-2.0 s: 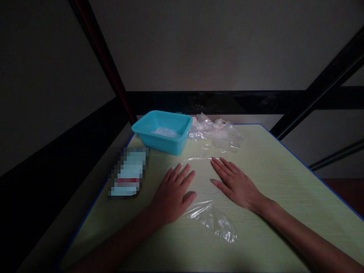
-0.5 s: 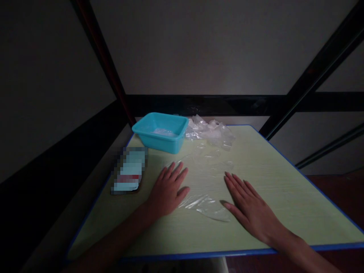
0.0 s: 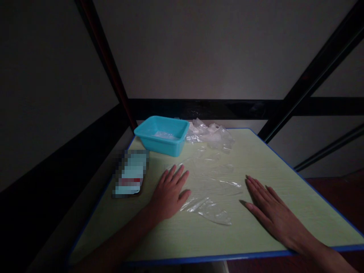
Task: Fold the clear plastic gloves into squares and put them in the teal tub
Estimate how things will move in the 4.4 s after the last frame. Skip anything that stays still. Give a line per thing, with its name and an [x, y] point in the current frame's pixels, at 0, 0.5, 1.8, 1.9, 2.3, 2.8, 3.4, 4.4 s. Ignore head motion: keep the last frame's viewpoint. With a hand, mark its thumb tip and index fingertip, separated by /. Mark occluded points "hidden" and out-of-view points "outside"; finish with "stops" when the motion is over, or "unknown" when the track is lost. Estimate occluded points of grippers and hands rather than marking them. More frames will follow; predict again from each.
clear plastic glove: [206, 185] [204, 185] [198, 180] [197, 180] [195, 177] [195, 176] [195, 176] [200, 175]
left hand: [188, 191]/[189, 173] [188, 191]/[189, 173] [183, 210]/[184, 197] [180, 215]/[181, 200] [175, 208]/[175, 206] [171, 196]/[176, 193] [169, 195]/[176, 187] [190, 220]/[193, 193]
right hand: [245, 205]/[246, 180] [225, 208]/[226, 181] [223, 205]/[217, 210] [218, 193]/[213, 198] [210, 175]/[212, 180] [208, 174]/[209, 179] [213, 172]/[209, 171] [188, 233]/[186, 186]

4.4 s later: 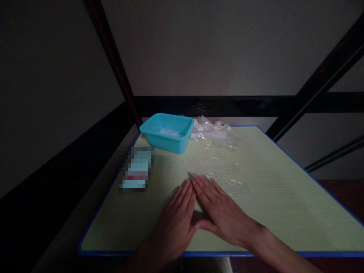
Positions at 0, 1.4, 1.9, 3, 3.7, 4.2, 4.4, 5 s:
clear plastic glove: [204, 173] [203, 175] [211, 177] [205, 179] [206, 182] [207, 182] [204, 180] [202, 176]
left hand: [193, 216]/[197, 190] [206, 221]/[203, 192] [207, 182]/[206, 168] [201, 174]/[200, 159] unknown
right hand: [192, 229]/[190, 183] [208, 212]/[205, 180] [211, 152]/[207, 145] [208, 167]/[207, 165] [204, 181]/[199, 159] [205, 180]/[200, 158] [202, 178]/[198, 160] [172, 213]/[175, 210]

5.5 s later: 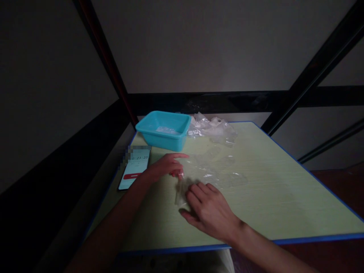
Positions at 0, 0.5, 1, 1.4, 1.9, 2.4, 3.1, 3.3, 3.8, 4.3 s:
clear plastic glove: [204, 173] [208, 175] [205, 195] [204, 193] [204, 196] [202, 192] [206, 181] [208, 177] [209, 172] [206, 172]
left hand: [185, 169]/[188, 158] [187, 166]/[190, 166] [189, 205]/[188, 202] [188, 213]/[189, 212] [185, 232]/[185, 205] [175, 199]/[183, 181] [180, 188]/[186, 192] [182, 182]/[183, 188] [188, 175]/[189, 172] [187, 173]/[190, 162]
right hand: [182, 211]/[188, 203] [200, 196]/[200, 202] [220, 230]/[207, 207] [223, 229]/[209, 208] [227, 231]/[208, 213] [229, 223]/[207, 206] [228, 201]/[211, 196] [229, 178]/[214, 184] [226, 165]/[220, 160] [229, 175]/[231, 154]

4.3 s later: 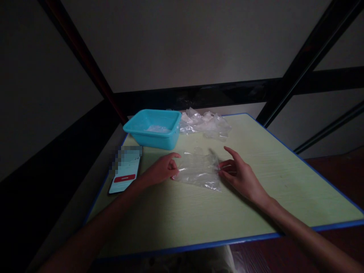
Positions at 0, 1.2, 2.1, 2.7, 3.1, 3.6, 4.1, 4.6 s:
left hand: [178, 172]/[182, 160] [190, 200]/[192, 174] [199, 171]/[201, 158] [200, 171]/[199, 156] [192, 167]/[186, 153] [190, 164]/[187, 151] [186, 177]/[194, 176] [186, 180]/[194, 178]
right hand: [220, 171]/[222, 149] [211, 220]/[205, 183] [202, 175]/[201, 159] [204, 174]/[204, 157] [195, 163]/[192, 148] [197, 162]/[193, 149] [215, 193]/[217, 197] [213, 189]/[216, 195]

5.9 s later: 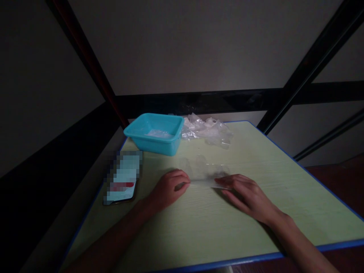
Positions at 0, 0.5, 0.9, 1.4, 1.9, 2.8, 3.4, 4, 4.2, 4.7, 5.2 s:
clear plastic glove: [204, 174] [203, 177] [214, 193] [210, 196] [196, 183] [193, 185] [195, 185] [198, 184] [196, 183] [194, 182] [193, 180]
left hand: [189, 184]/[191, 188] [187, 184]/[189, 188] [185, 184]/[187, 184] [184, 172]/[178, 177] [187, 167]/[182, 169] [183, 168]/[179, 171] [181, 168]/[179, 171] [183, 166]/[179, 171] [184, 166]/[180, 170] [183, 163]/[180, 168] [181, 162]/[175, 165]
right hand: [225, 191]/[219, 190] [227, 192]/[219, 192] [244, 198]/[243, 205] [234, 174]/[235, 179] [212, 166]/[216, 170] [221, 188]/[221, 169] [216, 195]/[207, 180] [200, 162]/[197, 162] [198, 163]/[197, 163] [203, 167]/[202, 163] [205, 167]/[204, 165]

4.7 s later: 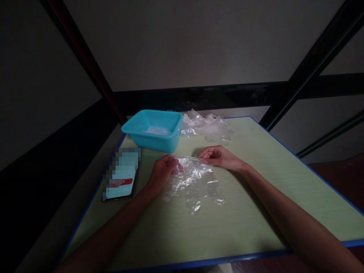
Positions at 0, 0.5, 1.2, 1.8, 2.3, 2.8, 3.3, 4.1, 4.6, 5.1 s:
clear plastic glove: [192, 179] [191, 178] [195, 168] [192, 164] [193, 161] [190, 161] [206, 218] [196, 176] [210, 181] [211, 177]
left hand: [181, 160]/[178, 165] [178, 159]/[172, 162] [178, 157]/[174, 157] [175, 155]/[169, 159] [178, 150]/[172, 156] [165, 156]/[157, 163] [172, 174]/[168, 181] [176, 161]/[173, 158] [169, 160]/[168, 159] [219, 231]/[222, 208]
right hand: [202, 164]/[200, 160] [204, 164]/[202, 162] [209, 150]/[211, 152] [211, 150]/[213, 152] [210, 163]/[205, 161] [217, 159]/[225, 165] [229, 185]/[233, 191] [207, 162]/[216, 169] [228, 188]/[233, 187] [240, 194]/[231, 190]

